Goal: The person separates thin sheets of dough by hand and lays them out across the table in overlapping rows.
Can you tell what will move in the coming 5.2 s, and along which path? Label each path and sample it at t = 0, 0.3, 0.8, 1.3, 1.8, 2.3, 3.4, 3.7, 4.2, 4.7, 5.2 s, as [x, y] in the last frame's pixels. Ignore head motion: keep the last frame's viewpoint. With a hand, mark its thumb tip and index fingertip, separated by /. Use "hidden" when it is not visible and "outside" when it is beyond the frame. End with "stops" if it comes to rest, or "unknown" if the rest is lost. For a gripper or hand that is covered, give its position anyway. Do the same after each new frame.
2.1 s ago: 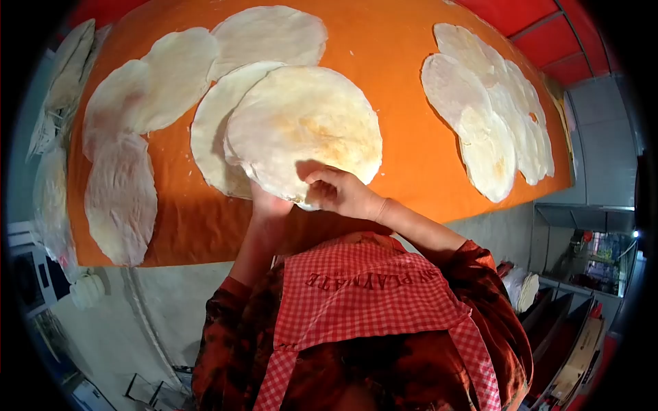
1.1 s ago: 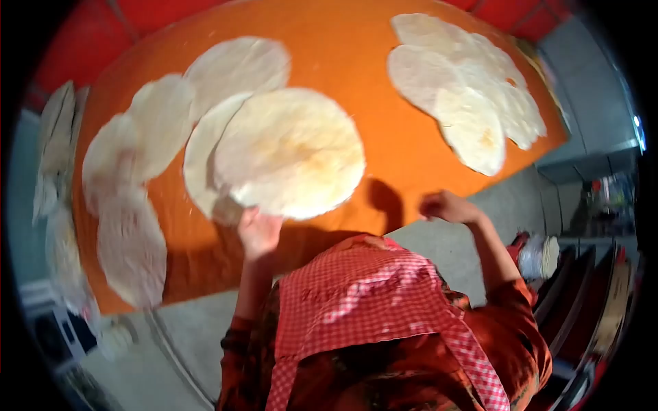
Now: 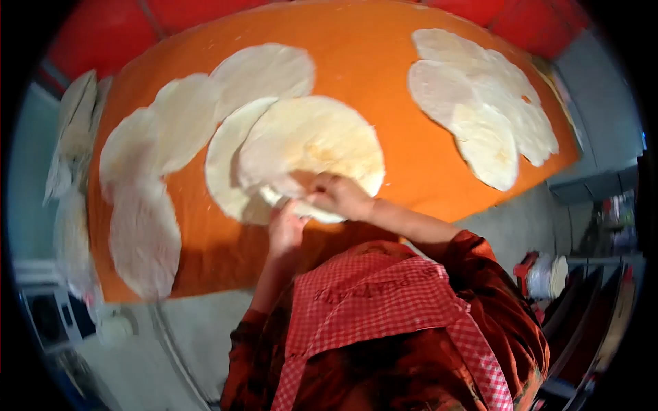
thin round dough sheet: [311, 152] [321, 145] [396, 49] [396, 63] stops
thin round dough sheet: hidden [312, 200] [317, 159] [336, 144] [412, 123] [412, 148] stops
thin round dough sheet: hidden hidden hidden hidden hidden hidden [251, 199] [251, 198] [251, 196] [250, 194] [195, 216]
thin round dough sheet: [224, 162] [224, 162] [224, 162] [224, 162] [224, 162] [275, 159] hidden hidden hidden hidden hidden
thin round dough sheet: [264, 75] [264, 75] [264, 75] [264, 75] [264, 75] [264, 75] [264, 75] [260, 85] [310, 42] [319, 58] [319, 58]
left hand: [292, 201]/[292, 192] [286, 201]/[291, 196] [293, 212]/[292, 203] [276, 188]/[282, 178] [270, 222]/[271, 212] [264, 232]/[266, 228] [219, 250]/[208, 235] unknown
right hand: [312, 199]/[312, 187] [316, 165]/[314, 162] [451, 58]/[454, 61] [338, 173]/[332, 166] [487, 126]/[479, 129] [341, 171]/[337, 176] [284, 133]/[284, 136] [302, 82]/[303, 85] [361, 30]/[355, 28] [279, 182]/[272, 160] [196, 256]/[190, 233]

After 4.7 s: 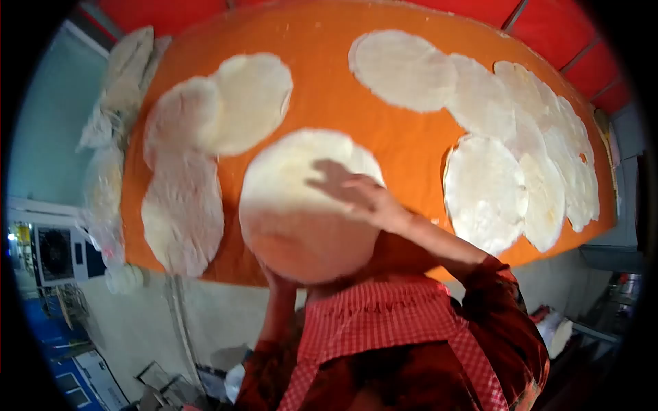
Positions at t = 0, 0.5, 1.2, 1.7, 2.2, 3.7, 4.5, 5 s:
thin round dough sheet: [311, 206] [297, 195] [298, 191] [299, 191] [302, 183] [407, 186] [431, 82] [414, 100]
left hand: [261, 250]/[266, 231] [200, 234]/[230, 215] [207, 229]/[233, 215] [222, 238]/[227, 231] [234, 242]/[239, 241] [235, 248]/[238, 246] [236, 257]/[240, 257] [232, 257]/[236, 257]
right hand: [349, 208]/[347, 183] [244, 263]/[241, 236] [243, 262]/[244, 229] [250, 261]/[251, 234] [249, 263]/[250, 241] [453, 250]/[453, 249] [517, 113]/[511, 109] [280, 295]/[262, 263]

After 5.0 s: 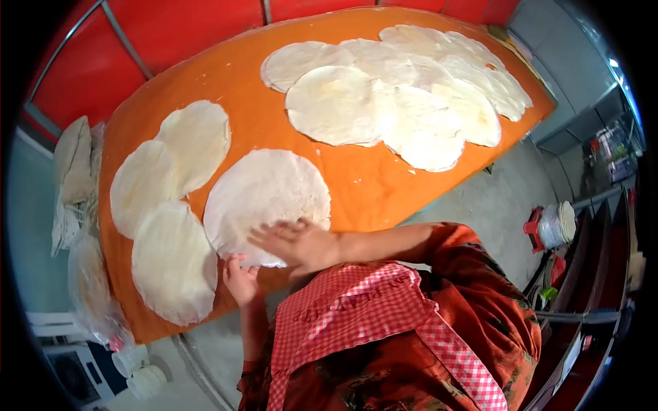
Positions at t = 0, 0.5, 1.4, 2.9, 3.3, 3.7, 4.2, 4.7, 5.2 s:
thin round dough sheet: [267, 206] [280, 137] [331, 154] stops
thin round dough sheet: [195, 142] [195, 142] [195, 142] [172, 132] [145, 215] [172, 235] [177, 232] [181, 234] [181, 223]
left hand: [234, 256]/[237, 255] [207, 276]/[217, 280] [263, 360]/[265, 364] [144, 332]/[143, 329] [137, 284]/[144, 263] [141, 282]/[151, 262] [163, 275]/[159, 263] [157, 272]/[157, 260] [173, 270]/[171, 264]
right hand: [290, 265]/[262, 234] [336, 116]/[332, 120] [360, 180]/[353, 187] [163, 111]/[165, 106] [147, 264]/[139, 255] [165, 279]/[165, 267] [159, 269]/[165, 260] [153, 246]/[152, 243] [158, 276]/[155, 263]

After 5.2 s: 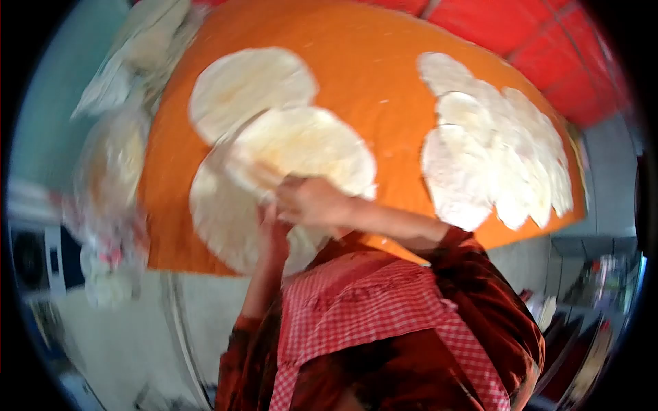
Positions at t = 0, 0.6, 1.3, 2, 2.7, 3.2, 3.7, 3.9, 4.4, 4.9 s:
thin round dough sheet: [306, 159] [404, 70] [424, 47] [386, 73] stops
thin round dough sheet: [268, 189] [269, 180] [288, 182] [325, 135] [420, 203] [412, 189] stops
thin round dough sheet: [231, 216] [231, 216] [231, 216] [231, 216] [231, 216] [280, 217] [267, 160] [247, 221] [268, 225] [285, 156]
left hand: [285, 211]/[281, 201] [242, 228]/[245, 222] [256, 229]/[253, 222] [270, 192]/[271, 176] [248, 244]/[248, 238] [241, 266]/[242, 260] [217, 254]/[228, 233] [206, 252]/[232, 219] [244, 250]/[246, 234] [213, 259]/[208, 252]
right hand: [287, 216]/[282, 197] [467, 52]/[461, 50] [464, 44]/[462, 47] [385, 135]/[378, 129] [439, 209]/[441, 203] [325, 201]/[323, 199] [247, 126]/[229, 106] [233, 240]/[219, 230] [297, 208]/[299, 205] [419, 105]/[422, 109]

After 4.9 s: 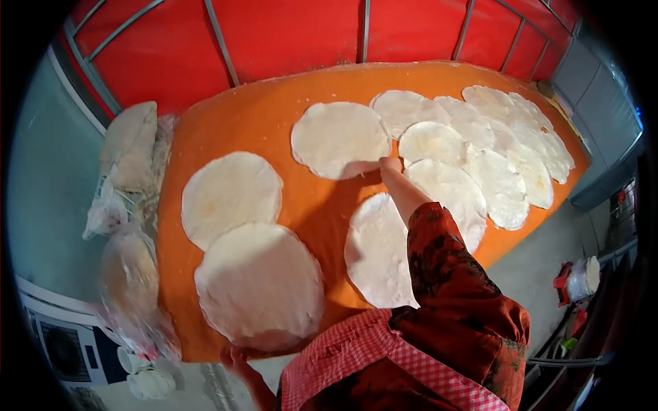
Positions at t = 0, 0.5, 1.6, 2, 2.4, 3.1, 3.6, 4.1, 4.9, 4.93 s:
thin round dough sheet: [340, 140] [320, 115] [278, 234] [335, 126] stops
thin round dough sheet: hidden hidden hidden [282, 242] [279, 241] [367, 166] stops
thin round dough sheet: [259, 286] [259, 286] [259, 286] [259, 286] [259, 286] [259, 286] [259, 290] [255, 290] [238, 258] [246, 251]
left hand: [233, 348]/[228, 343] [227, 306]/[225, 300] [264, 289]/[266, 282] [261, 290]/[262, 285] [256, 284]/[258, 275] [227, 347]/[221, 347] [241, 344]/[246, 344] [261, 343]/[250, 333] [226, 352]/[223, 351] [219, 356]/[217, 355]
right hand: [379, 157]/[384, 159] [326, 100]/[329, 95] [271, 268]/[270, 258] [374, 105]/[372, 105] [335, 214]/[330, 197] [416, 133]/[415, 129] [285, 327]/[277, 318] [263, 336]/[258, 327] [265, 266]/[260, 261] [277, 248]/[273, 243]

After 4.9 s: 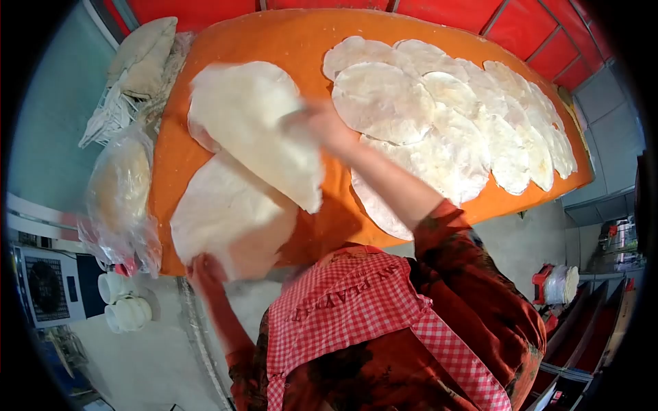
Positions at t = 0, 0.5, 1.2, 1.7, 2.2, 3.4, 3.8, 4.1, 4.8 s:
thin round dough sheet: [257, 134] [356, 152] [360, 154] [333, 161] stops
thin round dough sheet: [232, 218] [191, 235] [295, 207] [319, 216] [319, 216] hidden hidden hidden hidden
thin round dough sheet: [241, 98] [241, 98] [241, 98] [241, 98] [225, 107] [230, 156] [262, 131] [368, 109] [385, 135]
thin round dough sheet: hidden hidden hidden hidden hidden [246, 202] [229, 170] [235, 163] [228, 73]
left hand: [202, 258]/[200, 257] [145, 242]/[141, 237] [358, 218]/[357, 211] [210, 152]/[205, 156] [202, 130]/[199, 137] [192, 185]/[194, 176] [186, 186]/[193, 187] [180, 165]/[184, 164] [166, 81]/[159, 75]
right hand: [296, 124]/[291, 121] [407, 164]/[404, 164] [413, 175]/[410, 178] [439, 190]/[436, 191] [311, 152]/[314, 148] [196, 169]/[201, 172] [264, 106]/[257, 102] [425, 105]/[420, 104] [427, 116]/[422, 116]

